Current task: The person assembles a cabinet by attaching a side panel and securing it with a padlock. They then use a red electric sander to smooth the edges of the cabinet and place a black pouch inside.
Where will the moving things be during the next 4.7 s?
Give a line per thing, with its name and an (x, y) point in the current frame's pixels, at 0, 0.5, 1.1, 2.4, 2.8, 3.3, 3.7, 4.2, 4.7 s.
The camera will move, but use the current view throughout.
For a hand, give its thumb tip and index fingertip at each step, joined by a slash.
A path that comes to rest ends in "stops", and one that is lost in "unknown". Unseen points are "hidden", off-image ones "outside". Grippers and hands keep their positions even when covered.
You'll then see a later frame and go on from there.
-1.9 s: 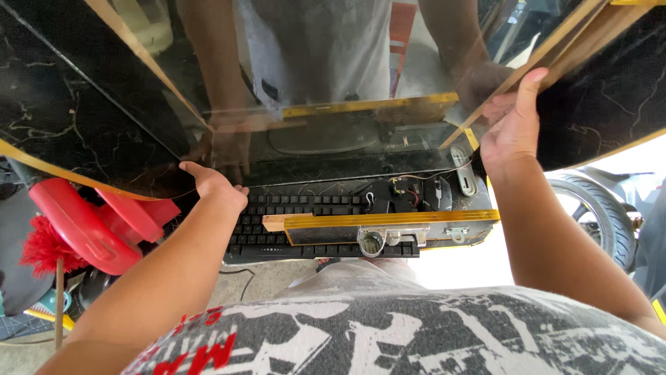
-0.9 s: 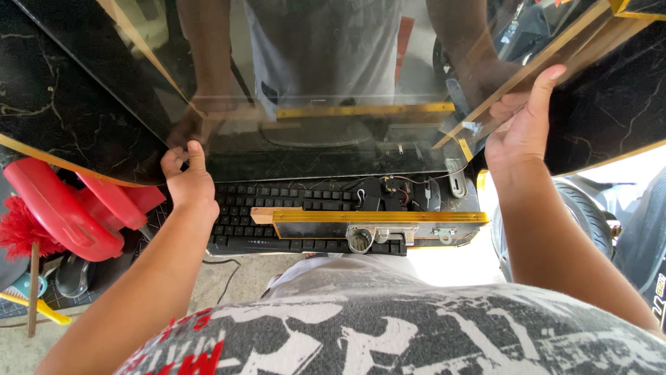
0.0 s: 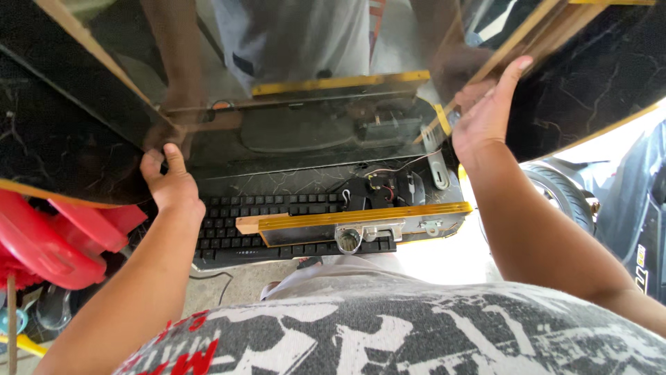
black yellow-edged panel with coin slot: (356, 224) (356, 224) (356, 224) (418, 214) (525, 184) (518, 141) (509, 136) (474, 167) (465, 192)
left hand: (171, 145)/(155, 147) (169, 143)/(149, 145) (228, 145)/(208, 157) (335, 145)/(315, 131) (482, 182)/(452, 154) (505, 127)/(500, 110) (494, 113)/(486, 101) (452, 173)/(447, 153) (436, 202)/(432, 184)
right hand: (528, 67)/(485, 77) (516, 70)/(479, 69) (475, 102)/(468, 113) (463, 271)/(475, 211) (521, 235)/(539, 192) (508, 177)/(513, 148) (519, 149)/(529, 132) (524, 84)/(514, 69) (458, 68)/(465, 70)

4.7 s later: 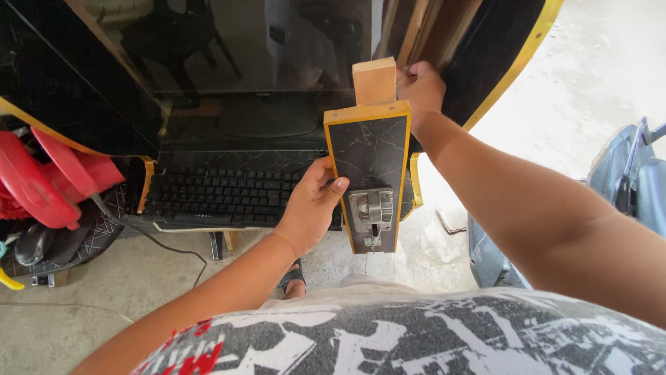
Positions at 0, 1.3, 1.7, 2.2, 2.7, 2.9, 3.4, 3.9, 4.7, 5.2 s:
black yellow-edged panel with coin slot: (370, 172) (401, 161) (428, 119) (428, 99) (427, 96) (427, 96) (427, 96) (427, 96) (436, 93) (428, 78)
left hand: (346, 180)/(348, 165) (376, 157)/(377, 146) (410, 101)/(407, 92) (410, 81)/(405, 70) (263, 133)/(264, 143) (178, 131)/(197, 154) (104, 115)/(160, 138) (166, 124)/(202, 146) (340, 137)/(341, 142) (370, 131)/(376, 133)
right hand: (396, 71)/(404, 73) (443, 61)/(428, 72) (459, 123)/(469, 109) (411, 153)/(429, 131) (357, 132)/(364, 119) (318, 111)/(328, 101) (295, 85)/(317, 97) (395, 99)/(411, 95) (432, 118)/(444, 125) (424, 103)/(433, 110)

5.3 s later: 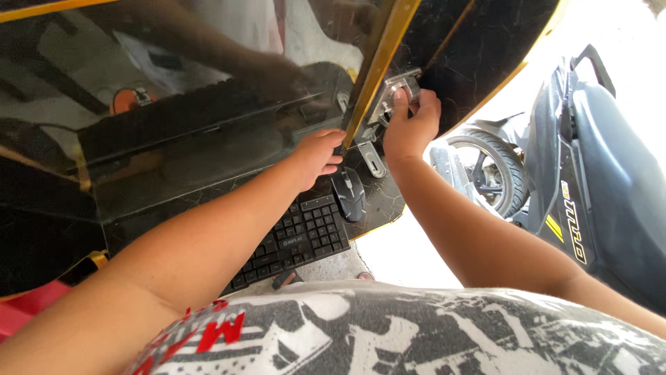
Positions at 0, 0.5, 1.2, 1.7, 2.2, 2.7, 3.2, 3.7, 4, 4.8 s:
black yellow-edged panel with coin slot: (406, 68) (388, 77) stops
red electric blower: (26, 307) (26, 307) (26, 307) (26, 307) (26, 307) outside outside outside outside outside
left hand: (340, 135)/(341, 134) (306, 168)/(308, 164) (229, 209)/(230, 203) (201, 242)/(198, 240) (35, 286)/outside outside outside outside outside/(163, 368) outside
right hand: (400, 93)/(408, 98) (384, 122)/(407, 102) (333, 155)/(330, 152) (345, 192)/(342, 191) (212, 217)/(217, 215) (83, 305)/(93, 303) outside/(23, 372) outside (196, 335)/(217, 355) (139, 368)/outside

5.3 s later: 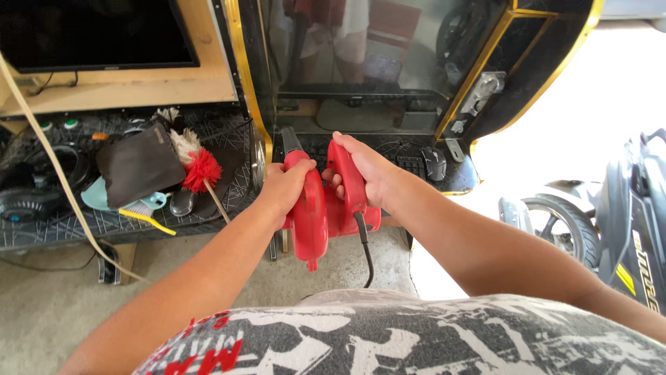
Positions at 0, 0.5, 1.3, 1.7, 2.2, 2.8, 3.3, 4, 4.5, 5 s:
red electric blower: (325, 200) (319, 199) (342, 194) (368, 203) (384, 193) (416, 171) (427, 149) (397, 150) (386, 133) (383, 126)
left hand: (313, 160)/(294, 168) (302, 158)/(283, 161) (337, 161)/(329, 148) (373, 163)/(373, 167) (361, 160)/(359, 161) (362, 163)/(356, 161) (367, 161)/(359, 157) (345, 148)/(351, 153) (311, 116)/(318, 128) (282, 106)/(288, 113)
right hand: (337, 132)/(332, 163) (328, 128)/(323, 162) (377, 138)/(361, 170) (427, 158)/(400, 182) (447, 164)/(414, 186) (479, 137)/(448, 162) (489, 115)/(452, 142) (454, 112)/(420, 141) (485, 60)/(426, 115) (496, 49)/(429, 105)

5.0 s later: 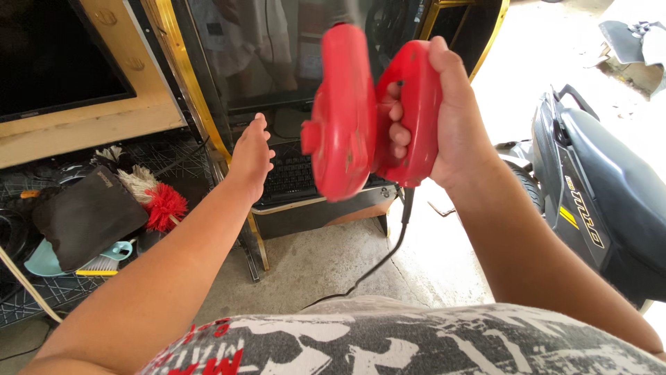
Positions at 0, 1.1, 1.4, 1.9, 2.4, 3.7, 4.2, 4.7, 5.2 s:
red electric blower: (362, 117) (402, 111) (380, 151) (282, 245) (221, 213) (210, 137) (207, 151) stops
black keyboard: (297, 175) (297, 175) (297, 175) (297, 175) (297, 175) (297, 175) (297, 175) (325, 146) (339, 137)
left hand: (258, 117)/(262, 124) (248, 125)/(254, 130) (244, 135)/(251, 140) (171, 190)/(187, 198) (156, 186)/(172, 190) (229, 166)/(220, 166) (311, 157)/(309, 165) (310, 166)/(309, 176) (323, 155)/(322, 168)
right hand: (445, 40)/(397, 94) (502, 47)/(451, 89) (444, 89)/(412, 127) (285, 180)/(291, 214) (221, 165)/(233, 192) (229, 136)/(249, 139) (354, 137)/(356, 145) (388, 138)/(400, 137) (387, 141)/(399, 126)

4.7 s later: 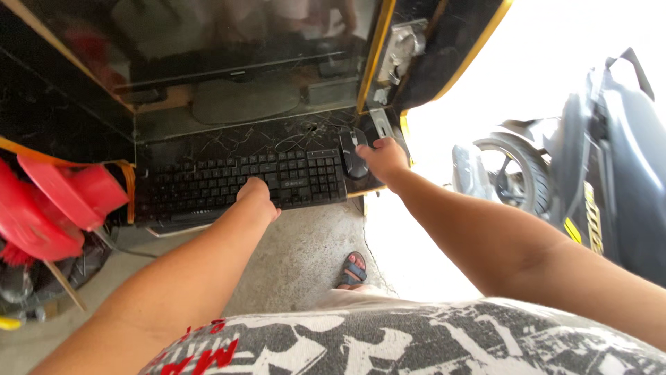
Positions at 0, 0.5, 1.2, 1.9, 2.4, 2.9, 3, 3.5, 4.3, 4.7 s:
black keyboard: (245, 185) (265, 171) (243, 155) (236, 153) stops
bunch of keys with orange cord: hidden hidden hidden hidden outside outside outside outside (376, 166) (368, 153)
metal padlock: hidden hidden hidden hidden outside outside outside outside (375, 130) (378, 123)
left hand: (253, 182)/(257, 191) (267, 171)/(269, 185) (282, 166)/(284, 179) (301, 87)/(306, 90) outside outside outside outside (376, 150)/(364, 144) (375, 137)/(373, 136)
right hand: (358, 149)/(377, 145) (360, 149)/(379, 126) (324, 149)/(325, 148) (333, 78)/(332, 71) outside outside outside outside (389, 143)/(387, 154) (387, 138)/(385, 141)

